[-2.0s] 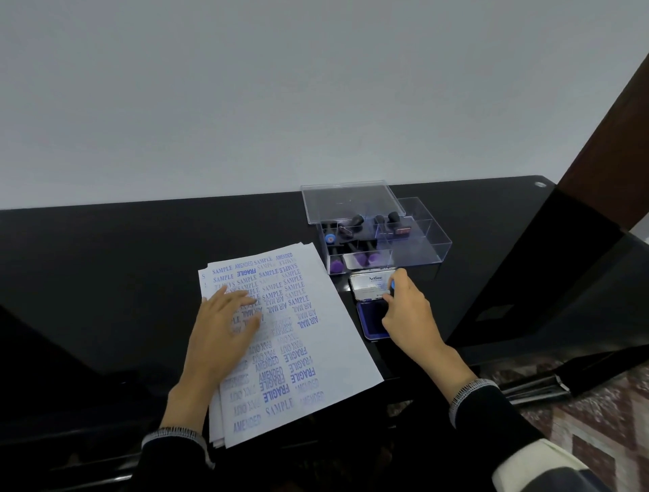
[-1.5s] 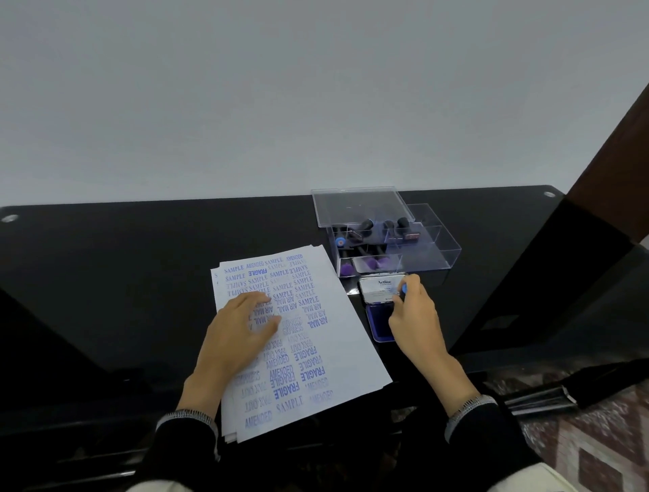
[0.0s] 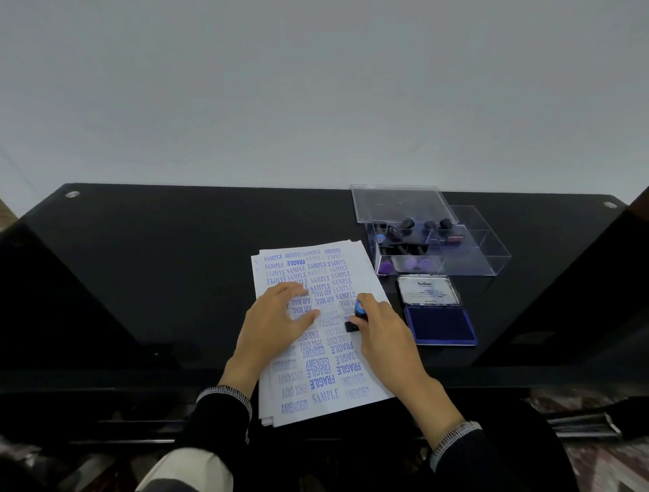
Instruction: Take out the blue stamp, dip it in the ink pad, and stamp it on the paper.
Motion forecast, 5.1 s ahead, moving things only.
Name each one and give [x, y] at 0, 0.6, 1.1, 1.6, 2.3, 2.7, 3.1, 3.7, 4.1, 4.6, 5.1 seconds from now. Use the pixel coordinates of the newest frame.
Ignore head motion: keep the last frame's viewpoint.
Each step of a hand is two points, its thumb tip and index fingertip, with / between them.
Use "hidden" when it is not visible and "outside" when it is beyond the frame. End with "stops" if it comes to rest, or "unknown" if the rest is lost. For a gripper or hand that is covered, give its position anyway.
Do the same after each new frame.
black stamp with blue cap: [359, 315] [415, 298] [423, 300] [489, 316] [453, 314] [450, 314] [453, 316] [447, 314] [450, 315] [450, 315] [456, 320]
left hand: [317, 309]/[306, 287] [317, 308]/[306, 288] [318, 308]/[308, 288] [413, 331]/[405, 305] [424, 337]/[409, 298] [389, 310]/[392, 295] [282, 290]/[283, 281] [303, 304]/[250, 279] stops
right hand: [362, 319]/[357, 299] [422, 291]/[415, 288] [432, 293]/[424, 290] [475, 306]/[476, 306] [441, 306]/[446, 313] [441, 310]/[445, 317] [443, 309]/[446, 313] [439, 311]/[442, 316] [444, 310]/[446, 314] [441, 311]/[445, 316] [444, 315]/[445, 319]

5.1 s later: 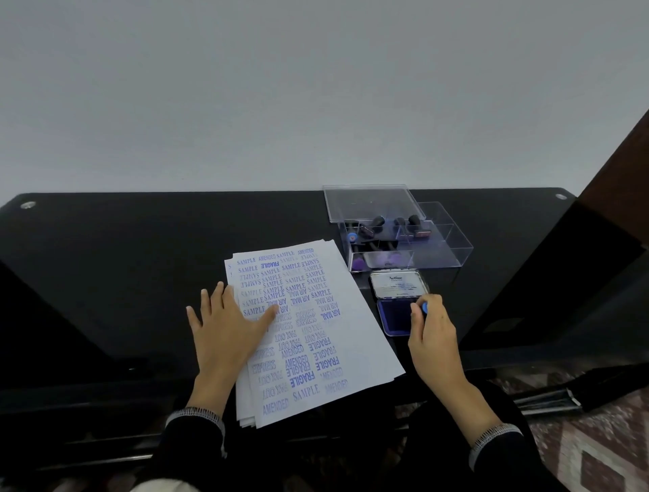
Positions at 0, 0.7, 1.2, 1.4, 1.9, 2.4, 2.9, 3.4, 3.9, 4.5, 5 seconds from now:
black stamp with blue cap: [424, 310] [342, 308] [342, 311] [340, 314] [338, 317] stops
left hand: [276, 304]/[224, 283] [275, 303]/[222, 282] [275, 303]/[223, 283] [275, 303]/[223, 283] [275, 303]/[223, 283] [274, 303]/[223, 283] [259, 300]/[235, 282] [265, 308]/[234, 280] stops
right hand: [413, 306]/[414, 310] [339, 305]/[340, 292] [338, 311]/[341, 298] [338, 314]/[340, 304] [332, 320]/[339, 308] [332, 324]/[336, 303] [330, 315]/[335, 302] [331, 316]/[335, 307] [332, 315]/[334, 307] [333, 320]/[334, 312] [333, 316]/[334, 312]

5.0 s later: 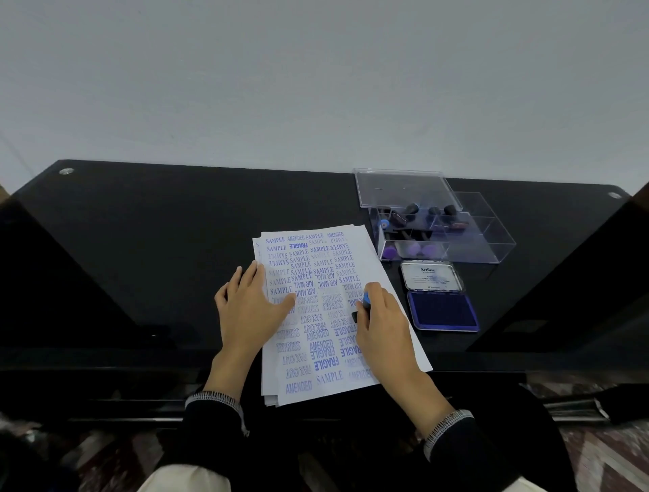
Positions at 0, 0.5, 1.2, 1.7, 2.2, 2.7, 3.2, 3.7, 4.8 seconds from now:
black stamp with blue cap: [365, 305] [419, 273] [406, 277] [398, 279] [414, 279] [433, 206] [416, 188] [411, 195] [402, 212]
stack of stamped white paper: [328, 310] [328, 310] [328, 305] [324, 297] stops
left hand: [291, 289]/[255, 258] [290, 289]/[259, 259] [275, 270]/[275, 247] [275, 272]/[279, 252] [279, 274]/[280, 258] stops
right hand: [362, 304]/[364, 300] [409, 262]/[412, 266] [397, 264]/[400, 269] [387, 269]/[395, 266] [421, 271]/[412, 269] [434, 205]/[436, 199] [418, 183]/[420, 189] [417, 188]/[422, 197] [396, 214]/[403, 208]

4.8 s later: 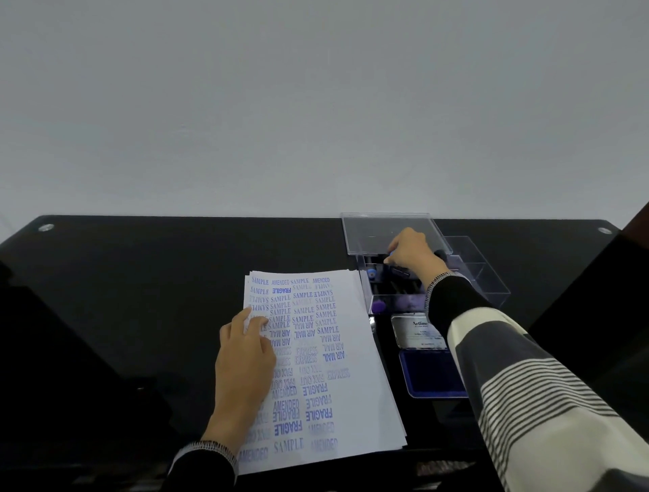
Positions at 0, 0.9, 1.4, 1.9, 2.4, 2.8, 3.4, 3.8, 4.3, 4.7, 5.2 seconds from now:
black stamp with blue cap: hidden hidden [384, 227] [445, 311] [469, 344] [450, 345] [443, 344] [441, 346] stops
left hand: [261, 334]/[264, 316] [261, 335]/[264, 317] [261, 335]/[264, 317] [263, 336]/[270, 322] [424, 396]/[401, 341] [421, 392]/[400, 340] [422, 391]/[401, 341] [423, 393]/[401, 341] [423, 392]/[401, 340] [392, 356]/[390, 336] [275, 329]/[271, 311]
right hand: [384, 262]/[391, 254] [405, 255]/[415, 250] [379, 232]/[389, 231] [431, 311]/[440, 294] [454, 339]/[463, 338] [437, 346]/[443, 342] [431, 350]/[439, 342] [432, 351]/[439, 349] [430, 348]/[437, 338] [430, 350]/[436, 342] [429, 351]/[432, 339]

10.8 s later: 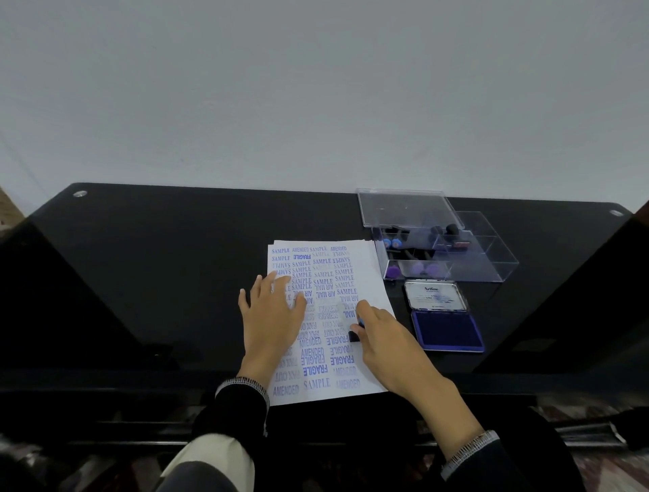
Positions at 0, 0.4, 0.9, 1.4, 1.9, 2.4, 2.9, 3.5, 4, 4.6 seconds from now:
black stamp with blue cap: [358, 329] [358, 328] [357, 328] [357, 329] [357, 329] [420, 299] [437, 308] [465, 312] [449, 319] [447, 322]
left hand: [299, 290]/[286, 274] [299, 290]/[285, 273] [299, 290]/[285, 273] [300, 290]/[286, 273] [299, 290]/[286, 273] [299, 290]/[286, 274] [301, 292]/[303, 285] [420, 338]/[408, 306] [414, 334]/[406, 305] [297, 293]/[289, 277]
right hand: [354, 322]/[359, 321] [357, 324]/[355, 315] [357, 325]/[358, 319] [358, 324]/[356, 313] [358, 324]/[356, 317] [410, 292]/[410, 298] [433, 303]/[430, 304] [453, 299]/[464, 317] [442, 318]/[453, 324] [444, 321]/[451, 331]

